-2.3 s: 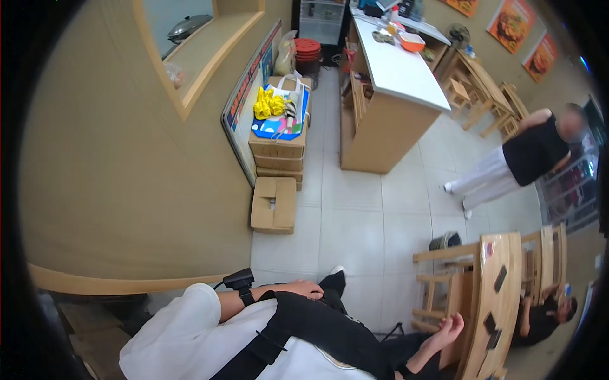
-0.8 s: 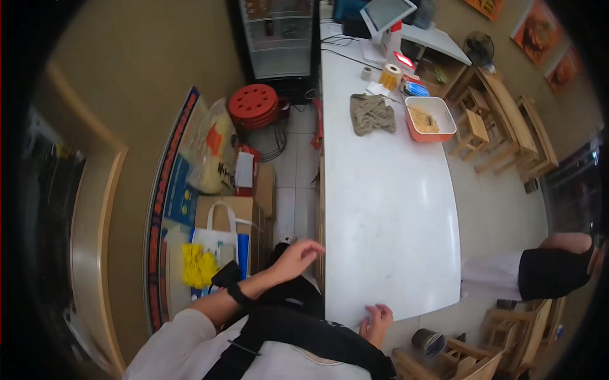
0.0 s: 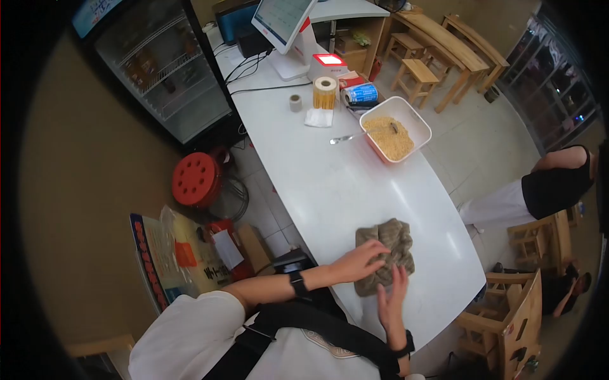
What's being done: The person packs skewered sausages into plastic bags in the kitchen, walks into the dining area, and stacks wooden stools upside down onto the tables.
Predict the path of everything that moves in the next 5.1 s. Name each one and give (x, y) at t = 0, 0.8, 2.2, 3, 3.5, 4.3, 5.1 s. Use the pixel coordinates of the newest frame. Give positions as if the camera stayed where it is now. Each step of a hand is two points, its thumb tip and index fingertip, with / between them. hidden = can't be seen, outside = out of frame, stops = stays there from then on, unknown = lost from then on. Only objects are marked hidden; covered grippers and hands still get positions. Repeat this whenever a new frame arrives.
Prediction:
gray-brown cleaning rag: (384, 255) (320, 163) (282, 98) (311, 143) (327, 164) (332, 174) (341, 146)
white paper tissue: (319, 118) (319, 118) (319, 118) (319, 118) (322, 120) (356, 211) (429, 344)
left hand: (378, 261)/(384, 249) (270, 143)/(276, 140) (242, 100)/(247, 98) (277, 94)/(290, 82) (302, 102)/(312, 92) (318, 202)/(338, 204) (348, 189)/(365, 174)
right hand: (381, 288)/(391, 269) (302, 182)/(309, 166) (311, 7)/(319, 14) (289, 154)/(298, 146) (298, 123)/(302, 114) (352, 217)/(358, 211) (429, 346)/(437, 345)

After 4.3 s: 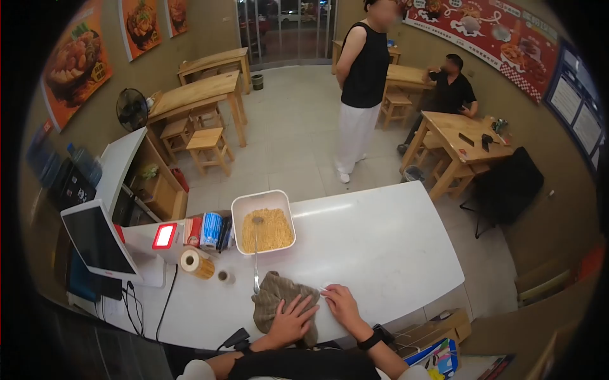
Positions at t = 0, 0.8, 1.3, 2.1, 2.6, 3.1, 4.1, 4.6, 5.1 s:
gray-brown cleaning rag: (284, 302) (262, 283) (273, 286) stops
white paper tissue: (324, 291) (455, 243) hidden hidden hidden (442, 176) (439, 151) hidden hidden
left hand: (307, 323)/(316, 308) (304, 295)/(298, 276) (444, 233)/(442, 219) (452, 220)/(446, 206) (447, 219)/(441, 207) (441, 206)/(435, 199) (432, 197)/(423, 188) (421, 178)/(416, 176) (414, 180)/(409, 179)
right hand: (330, 298)/(328, 292) (457, 243)/(459, 237) (443, 268)/(439, 273) (484, 231)/(483, 240) (458, 206)/(457, 206) (441, 170)/(442, 171) (433, 156)/(433, 157) (443, 182)/(441, 186) (449, 188)/(445, 189)

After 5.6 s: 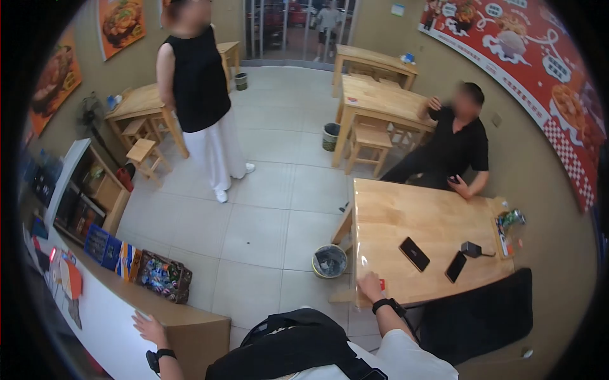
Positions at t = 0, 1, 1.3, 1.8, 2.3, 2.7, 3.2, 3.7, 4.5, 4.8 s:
left hand: (148, 318)/(135, 313) (148, 315)/(135, 312) (148, 316)/(138, 309) (149, 317)/(138, 309) (150, 313)/(138, 308) (152, 315)/(141, 309) (150, 313)/(141, 309) (149, 313)/(141, 309) (151, 314)/(142, 310) (242, 317)/(242, 309)
right hand: (358, 277)/(366, 273) (355, 281)/(363, 278) (356, 280)/(360, 277) (354, 280)/(360, 277) (351, 280)/(361, 278) (353, 279)/(360, 277) (355, 283)/(360, 279) (354, 283)/(360, 279) (353, 281)/(358, 277) (300, 315)/(299, 316)

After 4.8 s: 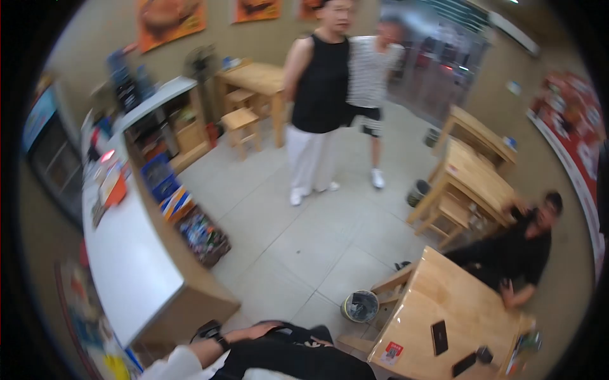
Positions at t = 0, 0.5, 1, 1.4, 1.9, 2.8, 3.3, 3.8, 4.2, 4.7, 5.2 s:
left hand: (266, 318)/(269, 312) (257, 307)/(257, 303) (228, 228)/(229, 228) (215, 167)/(214, 171) (192, 148)/(192, 152) (114, 139)/(114, 140) (114, 138)/(114, 139) (125, 121)/(124, 121) (121, 131)/(115, 133) stops
right hand: (315, 342)/(313, 342) (316, 320)/(318, 321) (285, 240)/(291, 242) (255, 180)/(257, 182) (200, 129)/(199, 130) (115, 124)/(111, 123) (111, 123)/(110, 123) (109, 95)/(109, 95) stops

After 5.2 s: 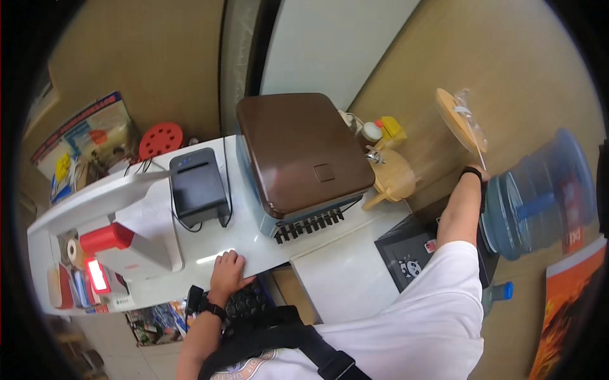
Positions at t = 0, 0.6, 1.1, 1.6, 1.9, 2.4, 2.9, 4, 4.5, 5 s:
left hand: (254, 279)/(243, 264) (254, 283)/(245, 270) (250, 282)/(244, 275) outside outside outside outside unknown

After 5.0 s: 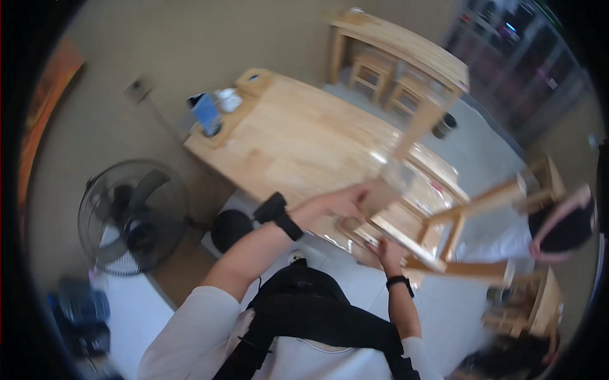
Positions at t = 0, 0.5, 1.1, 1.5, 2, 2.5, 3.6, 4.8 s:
light wooden stool: (255, 196) (255, 196) (251, 190) (275, 220) (302, 281) (286, 295) (165, 377) (298, 131)
left hand: (368, 223)/(385, 201) (211, 285)/(213, 275) (180, 297)/(182, 294) (181, 298)/(183, 295) (182, 300)/(183, 297) (184, 303)/(184, 298) (179, 370)/(173, 349) (242, 141)/(237, 130)
right hand: (367, 246)/(380, 243) (316, 286)/(313, 279) (277, 198)/(279, 200) (299, 244)/(301, 246) (318, 270)/(326, 268) (283, 325)/(292, 317) (311, 361)/(327, 345) (320, 186)/(341, 181)

